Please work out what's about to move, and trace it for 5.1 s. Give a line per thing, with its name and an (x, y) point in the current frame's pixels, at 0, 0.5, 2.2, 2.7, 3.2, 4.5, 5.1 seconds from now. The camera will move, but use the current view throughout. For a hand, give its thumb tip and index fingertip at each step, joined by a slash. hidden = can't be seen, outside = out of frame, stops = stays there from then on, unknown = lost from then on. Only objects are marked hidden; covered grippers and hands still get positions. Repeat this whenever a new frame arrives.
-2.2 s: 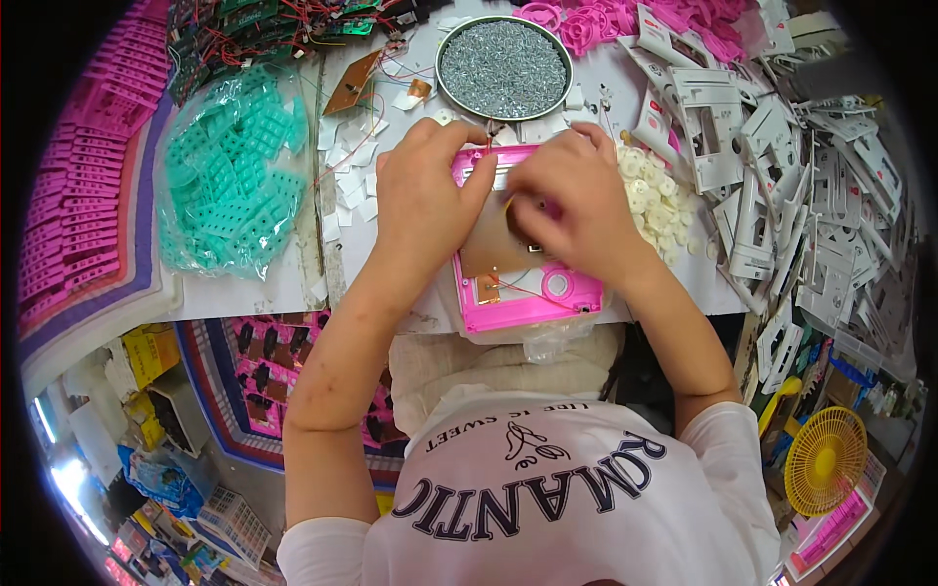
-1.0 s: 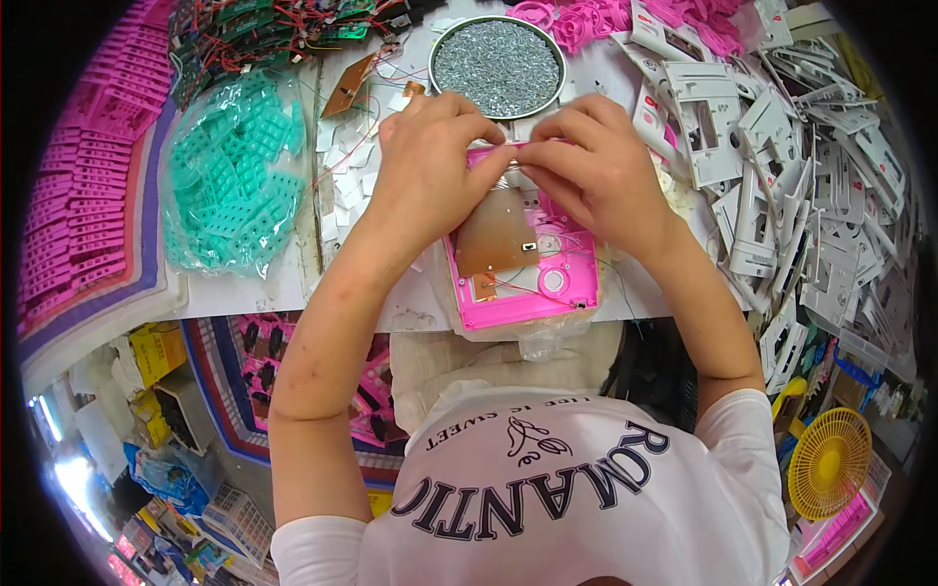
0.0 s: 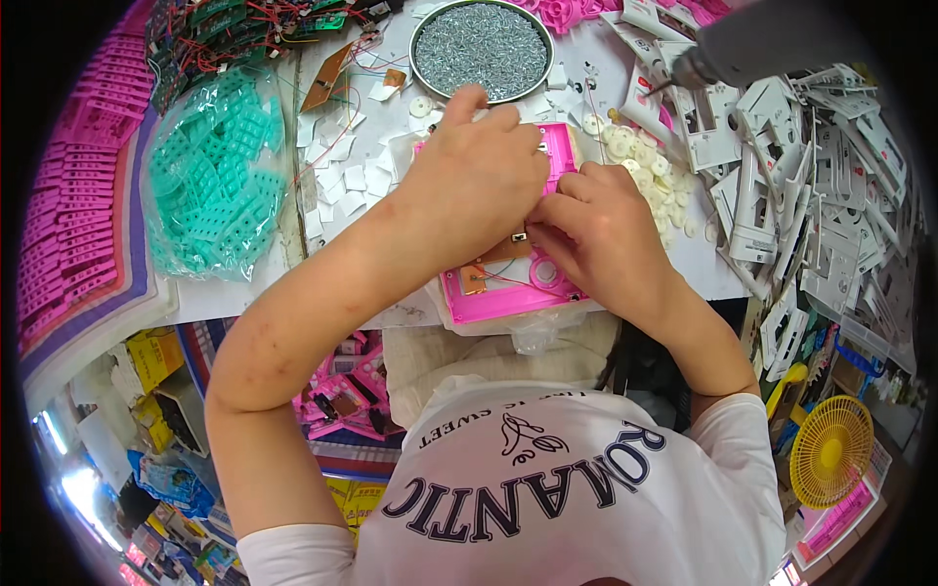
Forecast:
small black wired switch: (509, 172) (518, 185) hidden (480, 161) (492, 206) (461, 175) (452, 172)
left hand: (515, 187)/(516, 178) (507, 166)/(501, 153) (421, 123)/(408, 118) (471, 182)/(468, 165) (474, 212)/(478, 199) (451, 184)/(447, 174) (440, 180)/(441, 176)
right hand: (541, 235)/(544, 224) (538, 199)/(533, 186) (545, 230)/(523, 188) (494, 175)/(490, 150) (563, 21)/outside (486, 226)/(472, 152) (540, 247)/(525, 178)

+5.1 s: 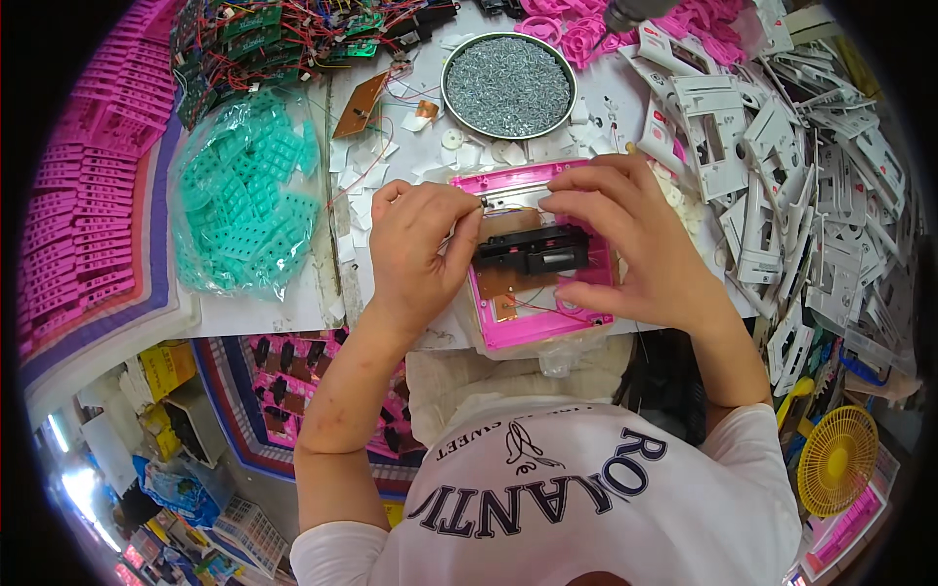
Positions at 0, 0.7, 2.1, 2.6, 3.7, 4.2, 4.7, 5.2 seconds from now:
black plastic roller mechanism: (532, 249) (535, 220) (521, 222) (514, 222) (554, 207) (554, 207) (554, 207) (537, 218)
gray electric screwdriver: (642, 9) (642, 9) (642, 9) hidden hidden (779, 182) (778, 223) (774, 199)
left hand: (473, 211)/(475, 208) (493, 225)/(499, 213) (509, 212)/(499, 208) (512, 200)/(500, 200) (514, 79)/(493, 77) (548, 244)/(553, 231) (549, 252)/(546, 238) (524, 186)/(517, 164)
right hand: (567, 277)/(555, 213) (559, 246)/(548, 197) (559, 256)/(558, 230) (559, 247)/(552, 224) outside (789, 236)/(721, 20) (770, 276)/(714, 89) (779, 232)/(728, 77)

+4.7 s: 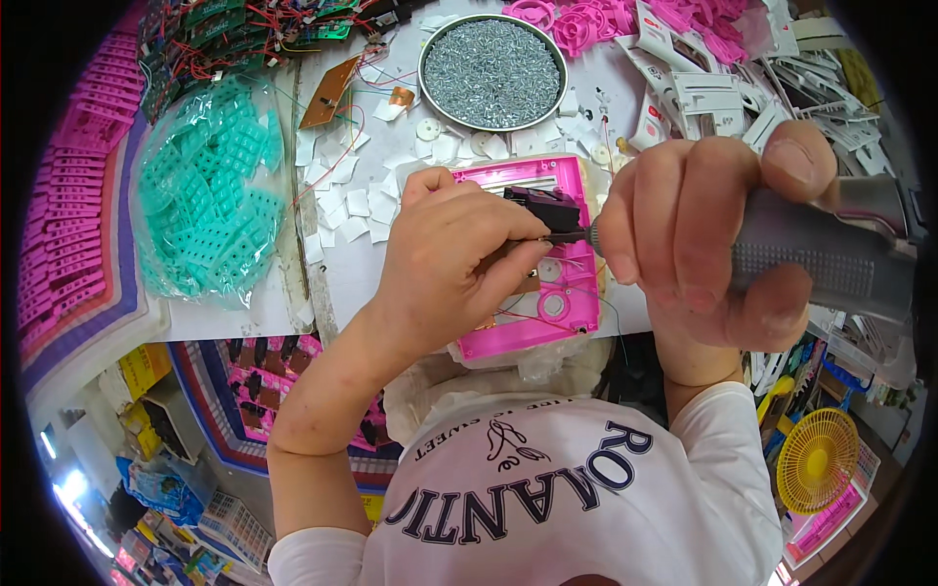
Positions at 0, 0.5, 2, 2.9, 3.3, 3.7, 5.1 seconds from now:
black plastic roller mechanism: (536, 209) (521, 218) (499, 254) (521, 198) (510, 180) (502, 187) (529, 189)
gray electric screwdriver: (784, 246) (779, 216) (740, 208) (764, 27) (764, 27) (764, 27) hidden
left hand: (533, 257)/(531, 244) (508, 184)/(501, 159) (494, 283)/(494, 237) (502, 279)/(452, 187) (490, 271)/(469, 192) (488, 268)/(473, 191) (497, 78)/(480, 71)
right hand: (791, 332)/(775, 122) (803, 280)/(774, 100) (529, 285)/(538, 171) (541, 225)/(533, 180) (542, 159)/(575, 120) (555, 197)/(502, 151) unknown

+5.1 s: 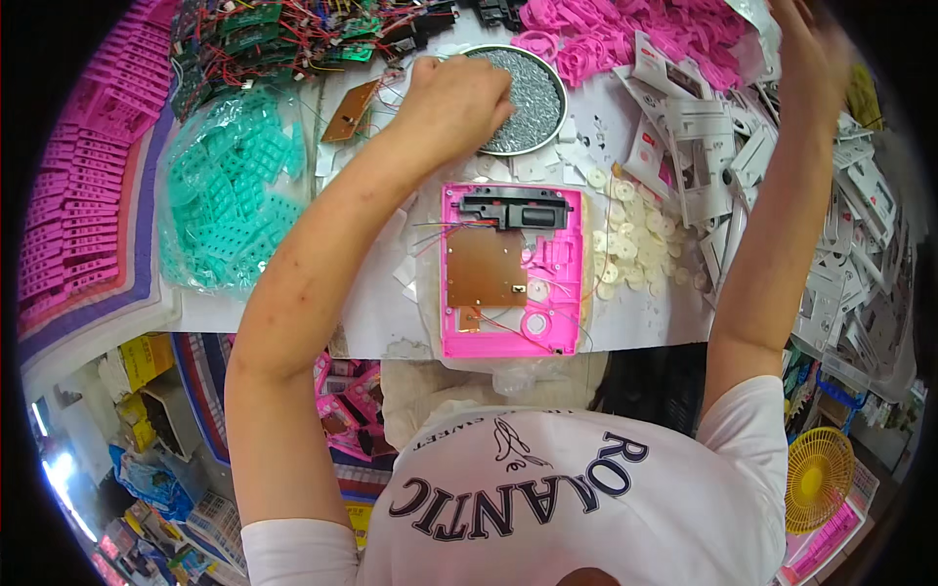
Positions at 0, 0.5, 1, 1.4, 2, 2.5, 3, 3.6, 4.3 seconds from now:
pink casing with brown circuit board: (511, 272) (511, 272) (511, 272) (511, 272) (511, 272) (511, 272) (485, 297) hidden hidden
black plastic roller mechanism: (514, 208) (514, 208) (514, 208) (514, 208) (514, 208) (540, 208) (445, 254) hidden hidden
gray electric screwdriver: hidden hidden (779, 251) (767, 246) (776, 241) (735, 153) (724, 51) (765, 118) (792, 184)
round pink plastic knob: hidden hidden hidden hidden hidden hidden hidden (586, 59) (537, 326)
left hand: (502, 105)/(488, 98) (511, 180)/(500, 173) (542, 246)/(541, 238) (546, 242)/(536, 240) (551, 235)/(547, 216) (526, 235)/(532, 214) (430, 282)/(439, 198) (322, 409)/(311, 380) (529, 333)/(531, 320)

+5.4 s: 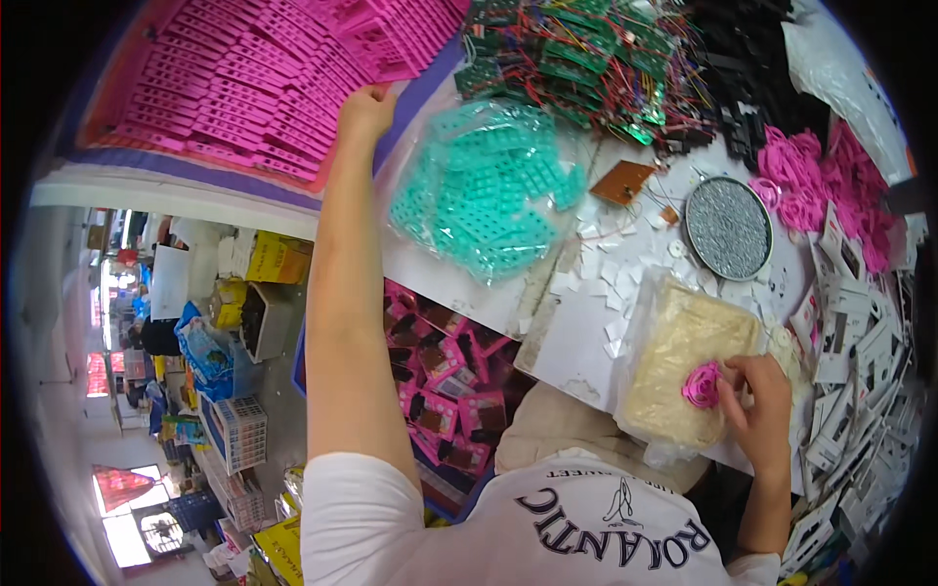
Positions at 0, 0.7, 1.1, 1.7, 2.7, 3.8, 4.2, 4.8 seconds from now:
empty pink plastic casing: hidden (375, 71) (505, 273) (675, 323) (696, 316) (705, 312) (696, 318) (684, 320)
white printed faceplate: hidden hidden hidden (890, 329) (642, 309) (670, 338) (666, 342) (662, 341)
left hand: (392, 97)/(378, 103) (363, 56)/(356, 60) (449, 265)/(444, 220) (642, 317)/(630, 244) (597, 281)/(573, 219) (653, 355)/(613, 247) (652, 354)/(610, 249) (648, 360)/(595, 252)
right hand: (727, 386)/(735, 369) (781, 404)/(789, 396) (828, 419)/(836, 410) (883, 363)/(896, 340) (698, 353)/(750, 279) (737, 348)/(719, 316) (738, 348)/(717, 315) (723, 361)/(707, 315)

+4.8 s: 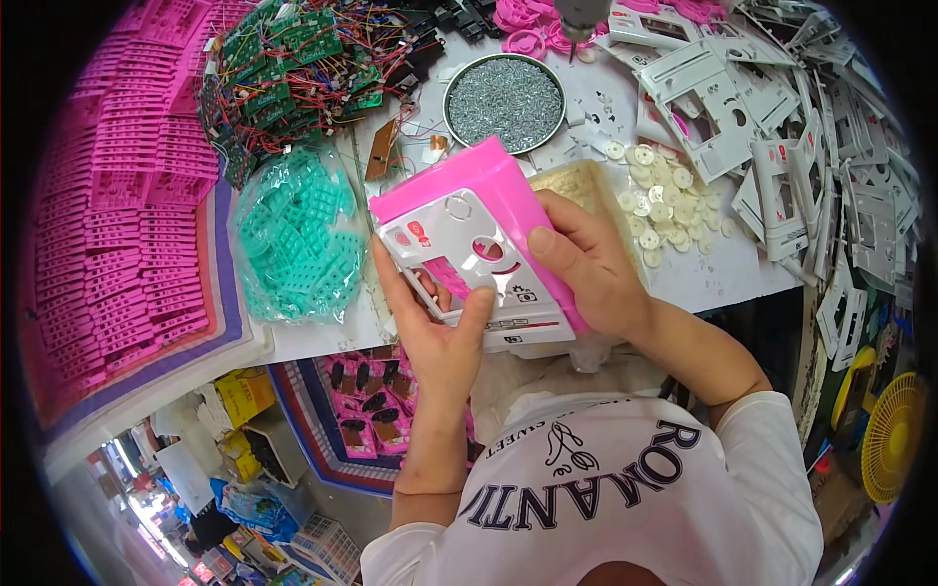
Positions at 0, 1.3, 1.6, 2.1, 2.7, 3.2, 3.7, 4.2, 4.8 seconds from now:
empty pink plastic casing: (481, 234) (464, 225) (469, 208) (551, 259) (555, 264) (558, 260) (554, 251) stops
white printed faceplate: (472, 270) (463, 253) (466, 230) (538, 266) (551, 264) (555, 260) (550, 249) stops
small white plastic disc: hidden hidden hidden hidden hidden hidden hidden (609, 224) (580, 263)
left hand: (488, 290)/(379, 237) (349, 233)/(386, 210) (371, 270)/(426, 247) (469, 238)/(468, 220) (475, 290)/(504, 265) (520, 286)/(544, 263) (555, 316)/(574, 273) (553, 307)/(560, 285) (564, 303)/(561, 285)
right hand: (524, 249)/(488, 215) (556, 329)/(528, 263) (561, 307)/(542, 240) (619, 197)/(583, 171) (612, 278)/(581, 212) (615, 274)/(583, 205) (636, 195)/(624, 163) (618, 209)/(622, 199) (597, 263)/(593, 247)

